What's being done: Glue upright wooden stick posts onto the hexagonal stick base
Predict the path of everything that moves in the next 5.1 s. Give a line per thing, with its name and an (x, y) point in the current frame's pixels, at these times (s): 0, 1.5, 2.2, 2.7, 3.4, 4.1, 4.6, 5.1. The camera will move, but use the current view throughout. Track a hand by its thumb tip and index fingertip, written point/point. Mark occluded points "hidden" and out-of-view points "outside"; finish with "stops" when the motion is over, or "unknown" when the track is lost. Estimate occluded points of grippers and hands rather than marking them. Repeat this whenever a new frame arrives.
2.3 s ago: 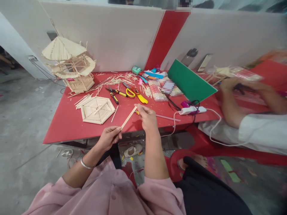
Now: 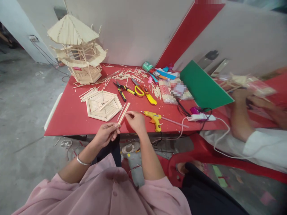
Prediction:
thin wooden stick: (122, 111) (127, 111) (135, 119) (136, 121) (134, 122) (130, 113) stops
thin wooden stick: (125, 113) (137, 114) (148, 100) (153, 100) (150, 103) (138, 114) (132, 114) (131, 113)
left hand: (119, 124)/(120, 127) (124, 123)/(123, 124) (129, 129)/(128, 133) (131, 130)/(128, 134) (129, 132)/(126, 132) (125, 126)/(126, 125) stops
right hand: (126, 114)/(125, 114) (132, 122)/(131, 121) (144, 107)/(141, 108) (145, 109)/(144, 106) (143, 111)/(143, 109) (131, 120)/(130, 122) (125, 121)/(126, 126) (125, 122)/(126, 127)

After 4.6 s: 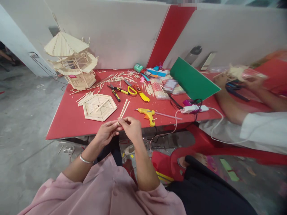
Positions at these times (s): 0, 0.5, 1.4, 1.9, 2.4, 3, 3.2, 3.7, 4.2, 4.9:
thin wooden stick: (123, 110) (122, 110) (127, 116) (123, 116) stops
thin wooden stick: (125, 111) (124, 110) (128, 117) (124, 117) (121, 119) stops
right hand: (118, 118)/(120, 124) (118, 119)/(120, 124) (138, 106)/(137, 105) (126, 110)/(122, 108) (126, 117)/(117, 112) (129, 115)/(118, 111) (129, 115)/(118, 111) stops

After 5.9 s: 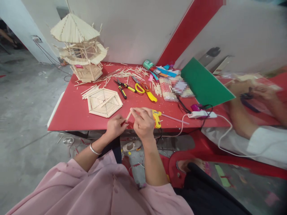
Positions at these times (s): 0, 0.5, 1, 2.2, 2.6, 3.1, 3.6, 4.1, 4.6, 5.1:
thin wooden stick: (129, 116) (127, 117) (128, 118) (141, 118) (140, 118) (138, 119) (135, 118) (143, 131) (130, 118) (127, 118)
thin wooden stick: (129, 116) (128, 118) (128, 118) (141, 119) (140, 119) (138, 120) (135, 120) (143, 133) (130, 119) (126, 118)
left hand: (127, 123)/(125, 124) (125, 121)/(125, 124) (126, 122)/(126, 124) (128, 120)/(125, 119) (128, 120)/(125, 118) (125, 120)/(123, 119) (121, 118)/(119, 117) (121, 132)/(125, 133) (118, 118)/(116, 117) (117, 117)/(115, 117)
right hand: (139, 116)/(128, 108) (132, 117)/(126, 111) (131, 113)/(127, 110) (156, 119)/(155, 116) (154, 118)/(154, 116) (152, 119)/(152, 118) (149, 120)/(148, 119) (162, 131)/(161, 133) (144, 119)/(144, 120) (138, 118)/(137, 118)

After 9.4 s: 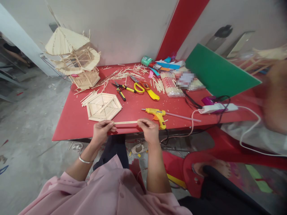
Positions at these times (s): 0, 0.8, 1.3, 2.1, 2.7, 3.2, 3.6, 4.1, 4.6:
thin wooden stick: (126, 122) (126, 120) (125, 120) (126, 121) (126, 121) (126, 121) (127, 121) (125, 125) (123, 135)
thin wooden stick: (126, 123) (126, 121) (125, 121) (126, 121) (126, 122) (126, 122) (127, 122) (125, 126) (124, 135)
left hand: (115, 122)/(113, 123) (114, 121)/(114, 121) (114, 122)/(113, 121) (114, 122)/(114, 121) (114, 122)/(113, 121) (115, 124)/(115, 121) (114, 122)/(115, 123) (118, 124)/(119, 129) (122, 123)/(125, 127)
right hand: (138, 121)/(137, 121) (138, 120)/(137, 119) (137, 119)/(137, 116) (140, 120)/(139, 117) (138, 120)/(138, 118) (139, 120)/(138, 118) (140, 118)/(138, 118) (136, 116)/(135, 117) (132, 120)/(131, 122)

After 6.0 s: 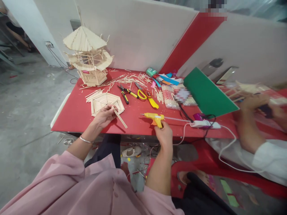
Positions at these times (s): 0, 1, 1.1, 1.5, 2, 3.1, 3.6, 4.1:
thin wooden stick: (120, 119) (116, 115) (117, 115) (117, 115) (115, 114) (112, 113) stops
thin wooden stick: (121, 118) (117, 114) (117, 114) (117, 114) (116, 113) (113, 112) (112, 112) (112, 110)
yellow hot glue gun: (155, 118) (141, 120) (141, 120) (142, 121) (142, 121) (143, 121) (142, 121) (148, 122)
left hand: (116, 109)/(113, 108) (112, 112)/(109, 109) (112, 112)/(109, 109) (112, 112)/(109, 109) (109, 109)/(106, 108) (104, 108)/(100, 106) (100, 103)/(97, 104) (104, 105)/(105, 106)
right hand: (155, 125)/(157, 122) (140, 126)/(143, 128) (141, 126)/(143, 128) (142, 127)/(144, 126) (143, 127)/(145, 127) (144, 128)/(146, 127) (142, 127)/(144, 128) (144, 126)/(147, 131)

